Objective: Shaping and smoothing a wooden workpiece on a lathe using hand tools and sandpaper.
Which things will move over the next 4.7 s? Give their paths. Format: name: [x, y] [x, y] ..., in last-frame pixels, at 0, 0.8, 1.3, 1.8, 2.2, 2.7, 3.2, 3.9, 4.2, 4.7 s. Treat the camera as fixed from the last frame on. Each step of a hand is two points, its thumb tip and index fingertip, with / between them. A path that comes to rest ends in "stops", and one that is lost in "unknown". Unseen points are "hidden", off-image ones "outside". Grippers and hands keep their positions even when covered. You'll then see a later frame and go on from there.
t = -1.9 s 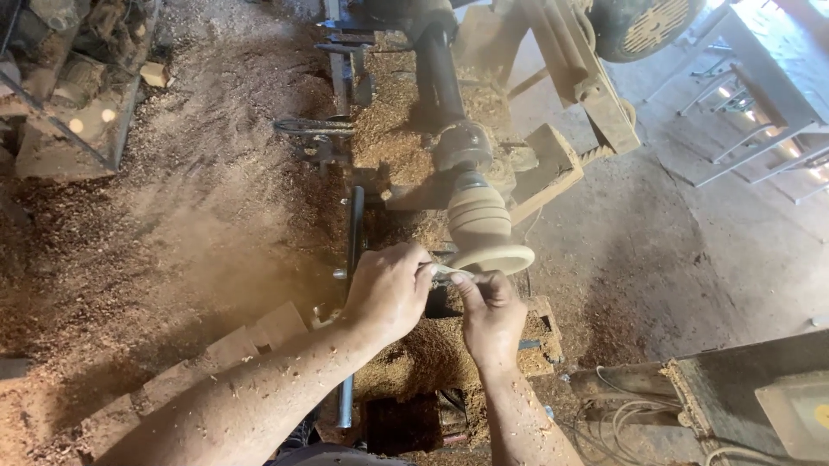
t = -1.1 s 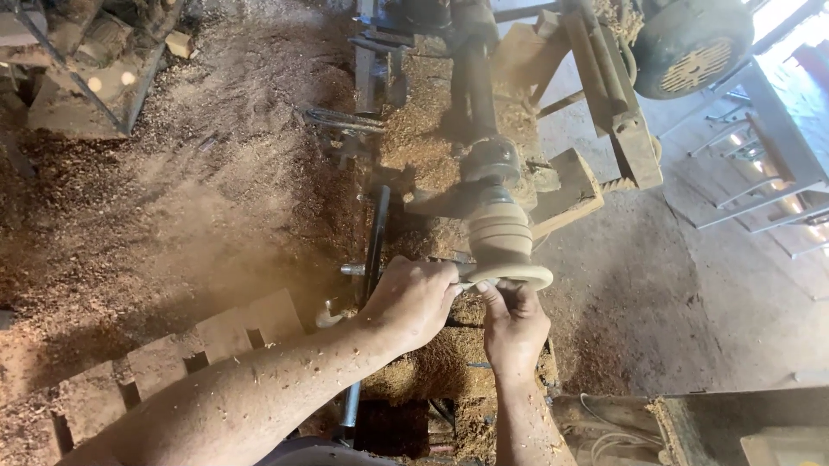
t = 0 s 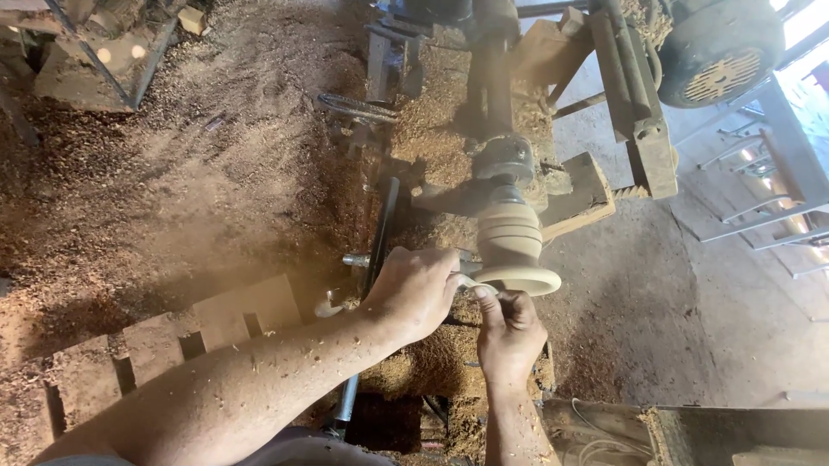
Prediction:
left hand: [461, 276]/[447, 282] [450, 270]/[443, 280] [450, 262]/[443, 269] [459, 269]/[449, 271] [459, 286]/[457, 291] [459, 293]/[456, 296] [458, 310]/[448, 317] [461, 310]/[454, 315] [462, 312]/[454, 314] [466, 317]/[453, 322]
right hand: [481, 292]/[490, 300] [478, 289]/[490, 293] [470, 287]/[480, 305] [478, 289]/[488, 302] [491, 282]/[497, 290] [492, 288]/[494, 284] [460, 320]/[480, 286] [438, 329]/[489, 295] [435, 332]/[490, 298] [442, 339]/[487, 295]

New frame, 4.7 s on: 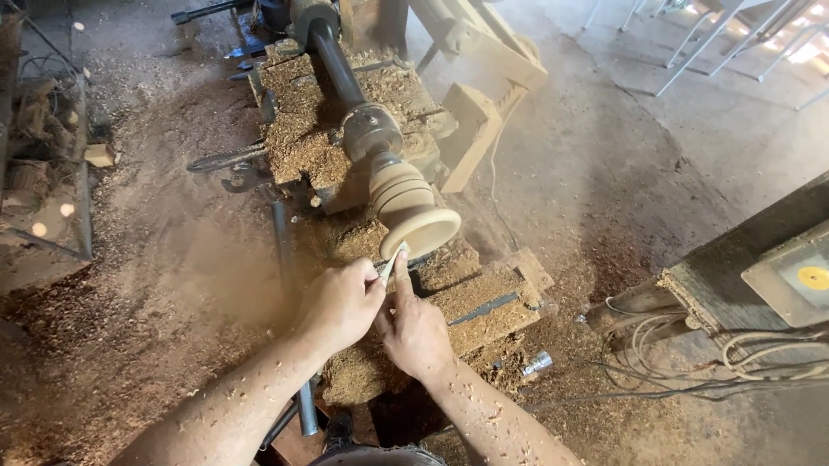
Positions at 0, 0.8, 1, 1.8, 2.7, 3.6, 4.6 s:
folded strip of sandpaper: [390, 265] [388, 266] [388, 267] [388, 267] [409, 288] [403, 261] [407, 263]
left hand: [383, 285]/[380, 295] [383, 287]/[380, 299] [384, 285]/[379, 295] [383, 286]/[377, 290] [397, 298]/[395, 308] [392, 299]/[404, 267] [375, 311]/[408, 270]
right hand: [383, 314]/[404, 256] [388, 312]/[401, 255] [387, 316]/[400, 254] [391, 320]/[401, 251] [421, 274]/[410, 284] [414, 244]/[408, 273] [421, 251]/[407, 274]

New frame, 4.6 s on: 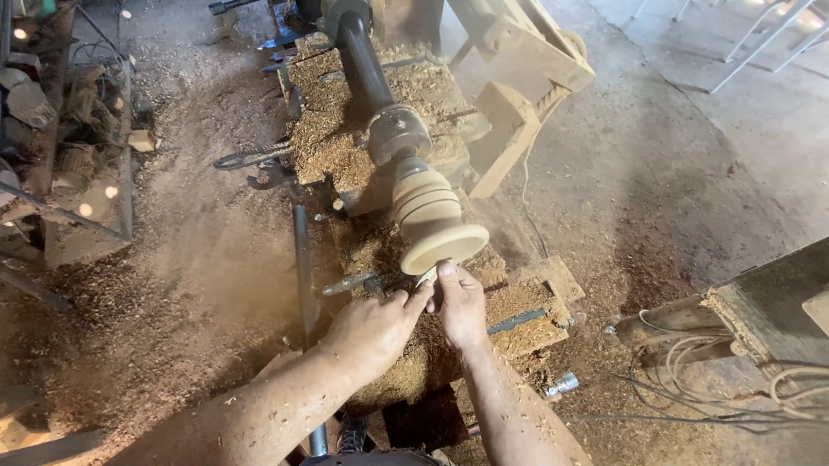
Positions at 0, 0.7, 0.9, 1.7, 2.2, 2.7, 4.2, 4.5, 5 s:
left hand: [393, 324]/[430, 283] [404, 320]/[430, 286] [394, 319]/[430, 284] [393, 319]/[429, 283] [400, 314]/[425, 288] [400, 316]/[425, 288] [398, 317]/[417, 297] stops
right hand: [444, 266]/[428, 288] [445, 268]/[435, 288] [447, 268]/[430, 279] [442, 264]/[432, 281] [438, 260]/[432, 267] [441, 263]/[434, 283] stops

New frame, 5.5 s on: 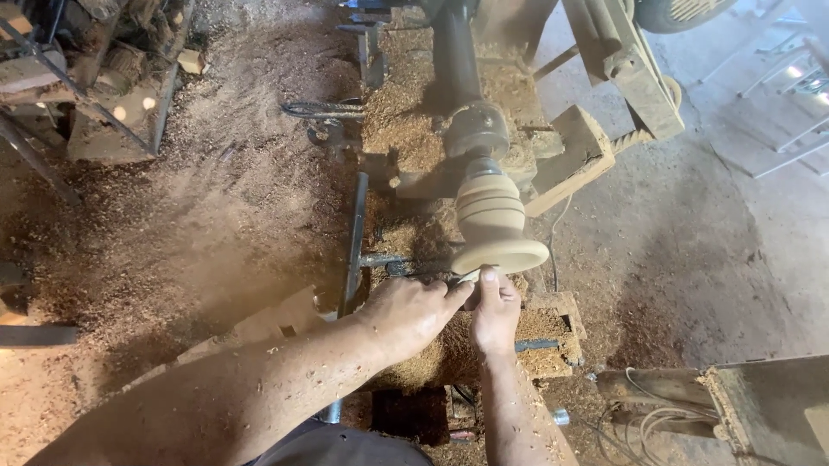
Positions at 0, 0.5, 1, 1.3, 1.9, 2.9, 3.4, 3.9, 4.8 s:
left hand: [436, 306]/[458, 292] [433, 304]/[457, 289] [434, 305]/[456, 289] [435, 306]/[457, 290] [436, 305]/[456, 292] [434, 300]/[459, 286] [433, 303]/[460, 285] [437, 306]/[468, 279] [433, 305]/[460, 285]
right hand: [488, 266]/[469, 285] [488, 265]/[465, 280] [490, 265]/[468, 277] [491, 269]/[469, 278] [484, 269]/[467, 280] [488, 268]/[476, 271] [489, 264]/[478, 266] [491, 262]/[477, 281] [490, 268]/[475, 285]

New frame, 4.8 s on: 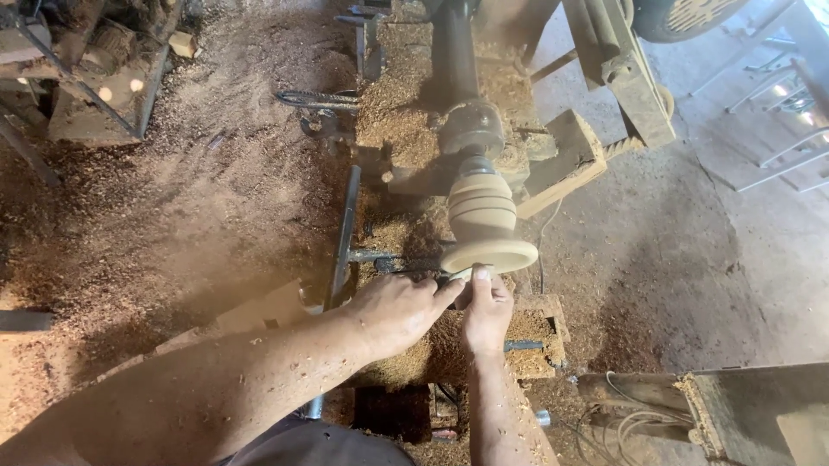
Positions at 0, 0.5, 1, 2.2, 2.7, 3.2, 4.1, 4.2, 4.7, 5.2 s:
folded strip of sandpaper: [462, 274] [479, 316] [463, 285] [450, 268] [443, 266] [448, 265] [438, 259] [438, 257] [436, 248] [444, 264]
left hand: [422, 303]/[450, 285] [430, 322]/[482, 310] [430, 305]/[456, 301] [404, 267]/[430, 261] [399, 265]/[414, 263] [405, 267]/[419, 263] [404, 249]/[411, 250] [402, 246]/[409, 247] [400, 241]/[406, 240] [409, 253]/[416, 256]
right hand: [480, 269]/[465, 285] [489, 311]/[483, 301] [475, 288]/[472, 279] [457, 272]/[467, 282] [452, 269]/[466, 287] [461, 269]/[477, 286] [450, 270]/[466, 289] [449, 270]/[463, 291] [446, 262]/[459, 292] [460, 270]/[474, 288]

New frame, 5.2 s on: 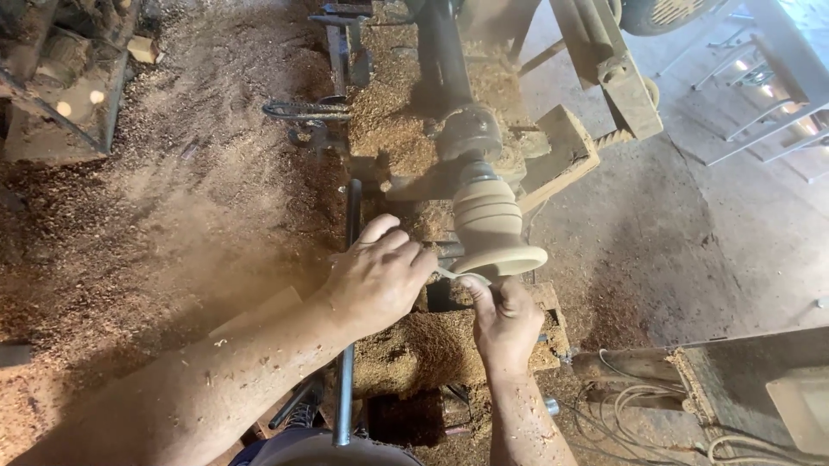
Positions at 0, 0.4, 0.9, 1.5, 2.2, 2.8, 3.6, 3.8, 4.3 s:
left hand: [421, 267]/[428, 270] [433, 279]/[430, 283] [428, 272]/[426, 273] [423, 258]/[424, 259] [424, 251]/[425, 250] [421, 243]/[421, 245] [419, 235]/[414, 250] [423, 241]/[421, 245] [445, 272]/[424, 275]
right hand: [470, 278]/[484, 294] [475, 272]/[492, 293] [464, 278]/[483, 299] [463, 279]/[476, 300] [456, 277]/[468, 308] [453, 279]/[461, 319] [445, 280]/[453, 329] [449, 284]/[460, 329] [491, 299]/[504, 322]

